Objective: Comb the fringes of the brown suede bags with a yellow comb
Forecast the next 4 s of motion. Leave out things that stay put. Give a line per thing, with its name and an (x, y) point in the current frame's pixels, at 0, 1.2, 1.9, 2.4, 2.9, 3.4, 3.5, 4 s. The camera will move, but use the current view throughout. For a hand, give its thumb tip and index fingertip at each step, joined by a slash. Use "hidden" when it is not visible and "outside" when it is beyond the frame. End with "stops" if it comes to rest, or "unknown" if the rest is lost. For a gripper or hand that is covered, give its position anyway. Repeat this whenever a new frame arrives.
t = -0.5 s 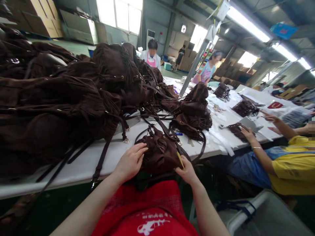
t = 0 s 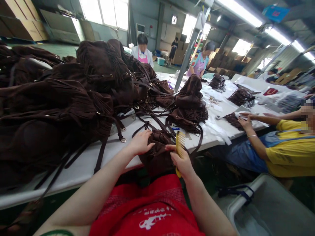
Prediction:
yellow wide-tooth comb: (179, 149) (157, 142) (144, 167) (149, 173) (149, 155) (148, 151) (149, 152) (153, 152)
brown suede fringed bag: (158, 152) (145, 160) (150, 153) (148, 151) (140, 151) (138, 154) (139, 156) (145, 157)
left hand: (154, 143)/(153, 133) (129, 154)/(133, 152) (144, 164)/(143, 157) (138, 145)/(139, 146) (139, 164)/(139, 161) (139, 169)/(142, 164) (129, 159)/(137, 168) (136, 159)/(135, 165)
right hand: (171, 152)/(167, 146) (157, 146)/(156, 145) (147, 171)/(145, 172) (148, 176)/(146, 160) (142, 153)/(135, 153) (139, 159)/(139, 157) (140, 160)/(139, 158) (145, 160)/(144, 158)

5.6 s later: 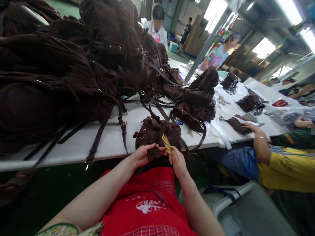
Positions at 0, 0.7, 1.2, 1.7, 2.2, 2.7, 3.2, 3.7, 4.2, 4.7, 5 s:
yellow wide-tooth comb: hidden (153, 155) (155, 167) (160, 165) (163, 150) (160, 156) (158, 168) (159, 170) (161, 173) (171, 157) (165, 155)
brown suede fringed bag: (158, 136) (158, 138) (160, 142) (163, 142) (164, 143) (164, 143) (164, 145) (164, 145) (164, 144) stops
left hand: (156, 145)/(159, 146) (151, 146)/(162, 147) (157, 144)/(156, 153) (161, 149)/(162, 155) (157, 150)/(164, 155) (153, 146)/(164, 152) (159, 151)/(159, 154) (164, 152)/(162, 157) (164, 150)/(161, 159) (163, 151)/(166, 157) (156, 146)/(166, 153)

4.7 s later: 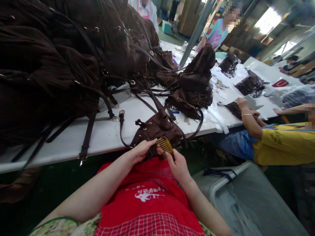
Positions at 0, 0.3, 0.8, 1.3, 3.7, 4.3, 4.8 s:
yellow wide-tooth comb: (166, 146) (160, 144) (151, 162) (154, 158) (97, 185) (118, 175) (116, 205)
brown suede fringed bag: (157, 133) (157, 133) (156, 134) (154, 134) outside (77, 222) (97, 204)
left hand: (158, 141)/(161, 147) (151, 136)/(161, 143) (156, 141)/(153, 148) (155, 139)/(157, 144) unknown
right hand: (167, 154)/(166, 158) (164, 152)/(166, 156) (150, 170)/(156, 173) (155, 167)/(157, 171) (79, 211)/(87, 194) (108, 217)/(105, 195) (112, 231)/(121, 222)

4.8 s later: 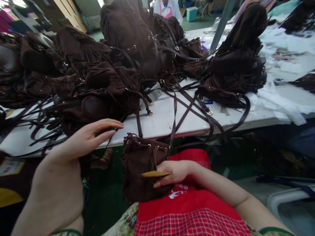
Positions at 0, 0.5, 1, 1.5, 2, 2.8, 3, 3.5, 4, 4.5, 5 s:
yellow wide-tooth comb: (157, 174) (185, 150) (178, 139) (164, 158) (187, 127) (179, 147) (179, 144) (221, 125) (179, 150) (202, 132) (180, 148)
brown suede fringed bag: (145, 169) (157, 169) (161, 176) (161, 173) (165, 175) (169, 170) (170, 169) (169, 168) (172, 170) stops
left hand: (117, 136)/(124, 131) (169, 151)/(171, 162) (174, 163)/(172, 163) (169, 168)/(173, 163) (186, 169)/(183, 175) (182, 159)/(183, 164) (183, 157)/(184, 161) (180, 154)/(181, 160) (183, 156)/(184, 156) (182, 152)/(178, 161) (182, 152)/(181, 158)
right hand: (156, 189)/(162, 187) (180, 167)/(175, 165) (172, 149)/(174, 148) (174, 160)/(173, 160) (196, 132)/(195, 133) (187, 151)/(186, 152) (187, 148)/(186, 149) (219, 133)/(216, 137) (188, 154)/(188, 155) (209, 138)/(208, 141) (187, 153)/(185, 154)

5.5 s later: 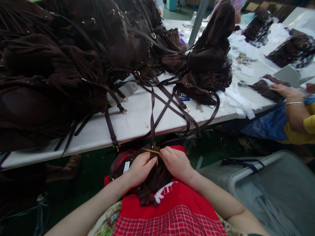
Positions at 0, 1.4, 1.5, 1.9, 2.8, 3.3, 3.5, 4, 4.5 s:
yellow wide-tooth comb: (154, 151) (155, 153) (156, 150) (160, 146) (156, 165) (160, 158) (162, 147) (160, 135) (181, 126)
brown suede fringed bag: (146, 176) (146, 178) (145, 178) (146, 177) (145, 174) (145, 169) (144, 171) (143, 178) (153, 172)
left hand: (156, 157)/(156, 164) (157, 158)/(156, 165) (156, 157)/(155, 166) (157, 155)/(154, 165) (152, 148)/(151, 154) (150, 148)/(149, 153) (151, 153)/(153, 151) (172, 165)/(172, 159) (175, 151)/(176, 148)
right hand: (161, 156)/(161, 156) (163, 156)/(163, 156) (164, 154)/(164, 154) (166, 150)/(165, 150) (160, 186)/(153, 161) (164, 168)/(162, 167) (164, 159)/(161, 157) (165, 150)/(159, 146) (174, 141)/(167, 133)

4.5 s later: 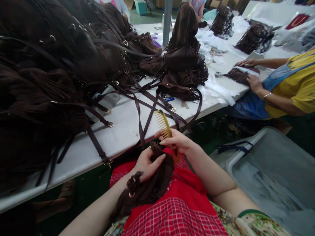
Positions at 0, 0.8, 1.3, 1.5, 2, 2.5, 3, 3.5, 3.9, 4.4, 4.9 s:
yellow wide-tooth comb: (166, 129) (169, 141) (175, 138) (172, 142) (171, 138) (165, 161) (164, 151) (177, 138) (157, 159) (165, 154) (161, 154)
brown suede fringed bag: (146, 182) (144, 184) (139, 188) (136, 189) (133, 194) stops
left hand: (166, 155)/(167, 151) (164, 154)/(169, 150) (166, 163)/(169, 165) (160, 161)/(164, 163) (162, 162)/(159, 175) (155, 166)/(159, 168) (160, 165)/(162, 174) (159, 164)/(160, 173) (158, 167)/(162, 172) (158, 166)/(159, 173) (157, 166)/(158, 173)
right hand: (162, 145)/(155, 138) (158, 158)/(159, 157) (167, 152)/(169, 142) (176, 147)/(173, 150) (177, 143)/(177, 145) (172, 166)/(166, 164) (171, 155)/(169, 155) (181, 144)/(178, 146) (165, 165)/(164, 166) (174, 157)/(171, 160) (169, 158)/(168, 159)

